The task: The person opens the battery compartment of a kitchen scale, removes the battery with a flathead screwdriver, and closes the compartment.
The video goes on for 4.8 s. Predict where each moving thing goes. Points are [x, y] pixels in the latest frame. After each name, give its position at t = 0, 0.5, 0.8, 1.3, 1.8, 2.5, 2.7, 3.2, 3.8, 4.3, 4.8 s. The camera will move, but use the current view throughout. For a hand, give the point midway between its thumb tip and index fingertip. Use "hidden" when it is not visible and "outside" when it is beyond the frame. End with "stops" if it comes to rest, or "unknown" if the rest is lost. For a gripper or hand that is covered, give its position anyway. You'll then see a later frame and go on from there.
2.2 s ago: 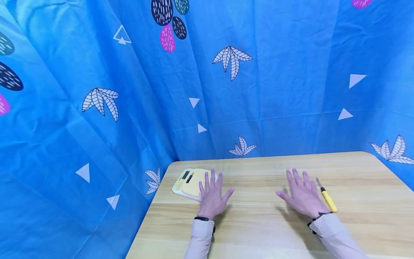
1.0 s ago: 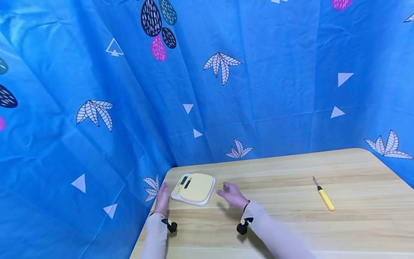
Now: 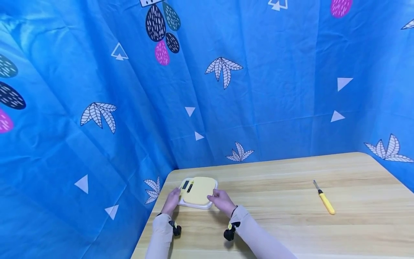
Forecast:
yellow and white kitchen scale: [197, 192] [203, 194] [206, 197] [205, 197] [206, 198] [210, 201] [213, 202] [221, 206] [233, 209] [243, 208] [252, 207]
left hand: [175, 189] [181, 196] [184, 199] [181, 190] [187, 188] [189, 197] [191, 200] [200, 208] [216, 214] [228, 217] [238, 217]
right hand: [207, 199] [215, 192] [221, 190] [226, 200] [219, 209] [226, 206] [229, 204] [238, 199] [249, 191] [254, 187] [262, 186]

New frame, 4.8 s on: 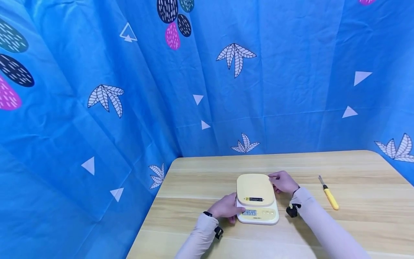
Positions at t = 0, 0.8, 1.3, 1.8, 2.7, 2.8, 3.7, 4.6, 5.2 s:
yellow and white kitchen scale: [256, 199] [258, 198] [258, 199] [258, 199] [258, 199] [258, 198] [260, 189] [261, 177] [261, 182]
left hand: [243, 208] [242, 204] [232, 196] [236, 191] [239, 190] [239, 189] [238, 180] [240, 175] [239, 184]
right hand: [267, 179] [270, 181] [273, 186] [272, 191] [272, 192] [272, 192] [275, 180] [279, 175] [280, 186]

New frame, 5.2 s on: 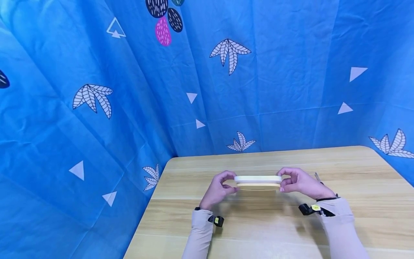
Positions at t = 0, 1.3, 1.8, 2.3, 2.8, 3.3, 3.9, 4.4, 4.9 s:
yellow and white kitchen scale: [257, 182] [258, 194] stops
left hand: [236, 185] [234, 203] [232, 204] [234, 205] [238, 206] [238, 197] [229, 177] [241, 173] [240, 177]
right hand: [277, 186] [279, 204] [277, 203] [276, 201] [277, 202] [275, 201] [276, 204] [275, 211] [276, 211]

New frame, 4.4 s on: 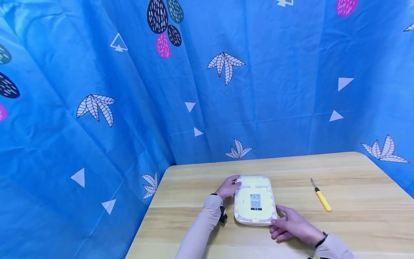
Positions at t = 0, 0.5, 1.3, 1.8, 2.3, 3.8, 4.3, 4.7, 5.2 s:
yellow and white kitchen scale: [255, 201] [255, 201] [255, 205] [255, 208] [258, 210] [258, 208] stops
small white battery cover: [245, 202] [245, 203] [251, 209] [255, 213] [263, 215] stops
left hand: [238, 179] [238, 182] [232, 195] [233, 204] [240, 214] [231, 202] stops
right hand: [272, 215] [273, 216] [280, 209] [280, 202] [277, 196] [276, 193] [273, 195] [269, 209] [265, 217]

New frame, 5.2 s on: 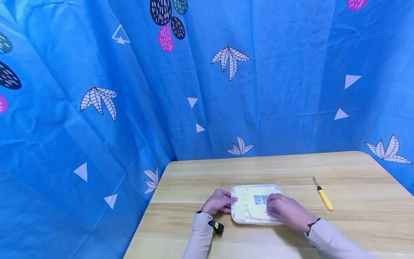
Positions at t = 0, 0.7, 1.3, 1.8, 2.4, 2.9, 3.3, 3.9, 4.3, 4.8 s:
small white battery cover: [264, 209] [262, 209] [261, 210] [261, 209] [261, 209] [262, 207] [262, 204] [265, 201] [279, 211] [294, 207]
right hand: [266, 214] [267, 216] [268, 217] [267, 217] [267, 217] [267, 215] [266, 211] [268, 204] [276, 202] [295, 207]

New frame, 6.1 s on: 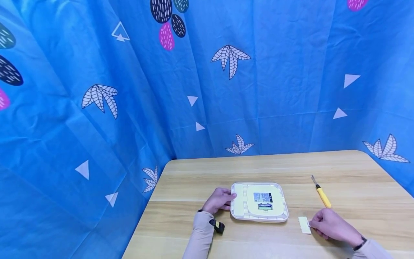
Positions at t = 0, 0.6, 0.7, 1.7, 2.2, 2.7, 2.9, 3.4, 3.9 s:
yellow-handled screwdriver: [322, 194] [322, 194] [322, 194] [322, 193] [318, 189] [311, 187] [305, 184] [292, 186] [284, 191]
right hand: [312, 230] [315, 219] [316, 216] [325, 207] [325, 197] [316, 181] [310, 180] [295, 183] [287, 188]

